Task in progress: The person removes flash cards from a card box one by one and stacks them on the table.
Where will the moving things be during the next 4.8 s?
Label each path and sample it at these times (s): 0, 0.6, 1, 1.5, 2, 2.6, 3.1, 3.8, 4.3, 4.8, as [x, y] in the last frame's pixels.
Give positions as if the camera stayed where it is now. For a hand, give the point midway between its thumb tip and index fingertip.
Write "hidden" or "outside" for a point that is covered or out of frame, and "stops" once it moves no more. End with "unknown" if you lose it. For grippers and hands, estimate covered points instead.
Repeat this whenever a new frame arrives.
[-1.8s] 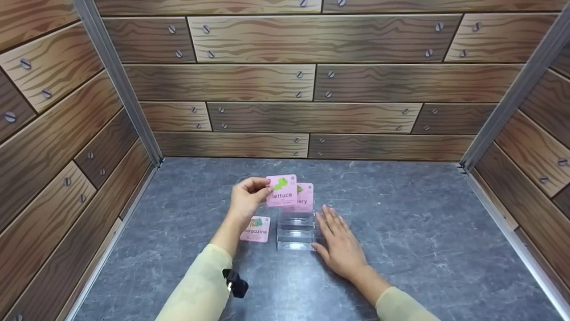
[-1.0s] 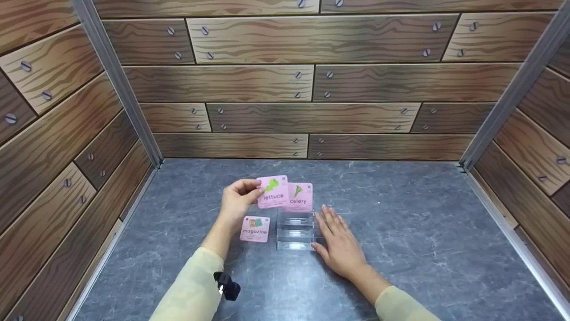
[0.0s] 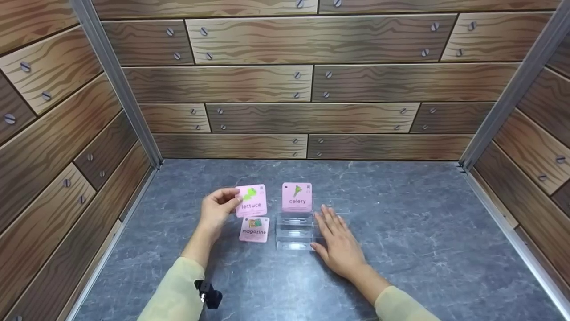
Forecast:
pink lettuce flash card: [251, 201] [253, 208] [252, 213] [254, 217] [254, 218] [256, 223] [254, 224] stops
left hand: [250, 199] [252, 206] [252, 209] [254, 212] [255, 216] [257, 221] stops

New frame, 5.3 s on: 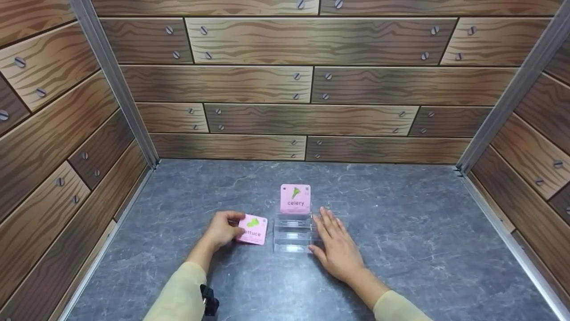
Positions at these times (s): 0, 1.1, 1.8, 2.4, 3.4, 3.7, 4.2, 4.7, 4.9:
left hand: [253, 227] [252, 227] [254, 217] [269, 202] [292, 197] [294, 196] stops

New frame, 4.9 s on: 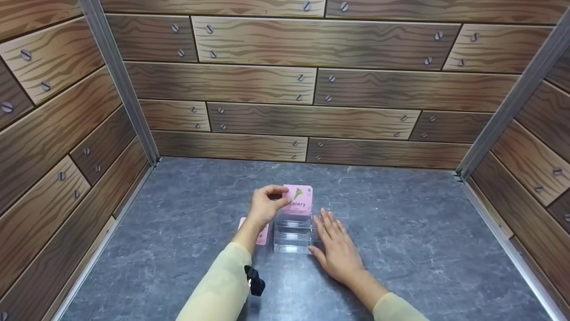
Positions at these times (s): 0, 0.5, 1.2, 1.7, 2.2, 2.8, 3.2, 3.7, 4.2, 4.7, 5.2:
pink celery flash card: [297, 200] [297, 200] [296, 200] [295, 200] [294, 199] [293, 199] [292, 198] [291, 197] [291, 197] [291, 195] [289, 188]
left hand: [298, 198] [298, 199] [297, 199] [296, 198] [295, 198] [294, 197] [292, 196] [292, 195] [291, 195] [290, 193] [288, 188]

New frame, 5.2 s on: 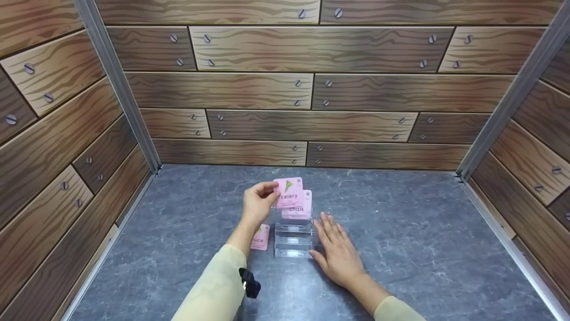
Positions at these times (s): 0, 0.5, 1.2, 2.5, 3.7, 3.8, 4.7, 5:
pink celery flash card: [289, 193] [287, 185] [280, 181] [257, 184] [249, 200] [248, 203] [247, 218] [247, 222]
left hand: [288, 192] [285, 188] [278, 186] [255, 190] [247, 204] [246, 208] [245, 222] [246, 226]

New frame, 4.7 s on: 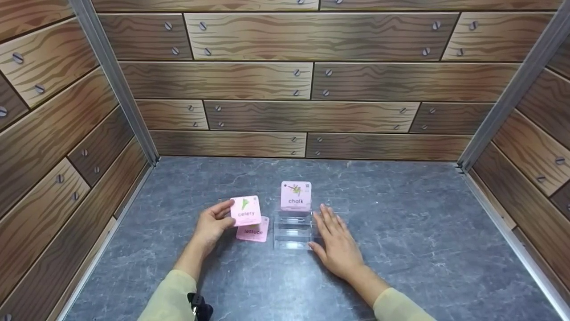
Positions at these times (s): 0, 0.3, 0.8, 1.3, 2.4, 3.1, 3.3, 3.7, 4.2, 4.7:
pink celery flash card: [246, 210] [246, 214] [250, 222] [253, 224] stops
left hand: [244, 214] [245, 218] [249, 223] stops

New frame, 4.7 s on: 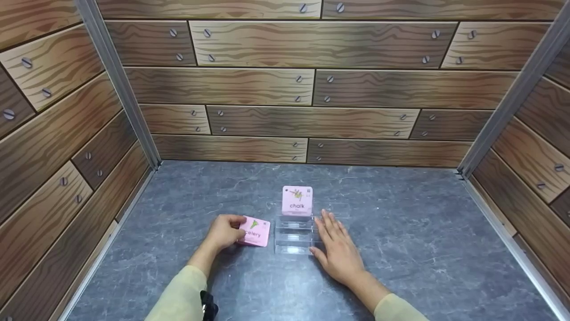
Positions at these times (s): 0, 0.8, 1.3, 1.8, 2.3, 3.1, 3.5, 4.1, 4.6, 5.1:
left hand: [254, 229] [251, 228] [253, 221] [266, 204] [284, 195] [296, 196] stops

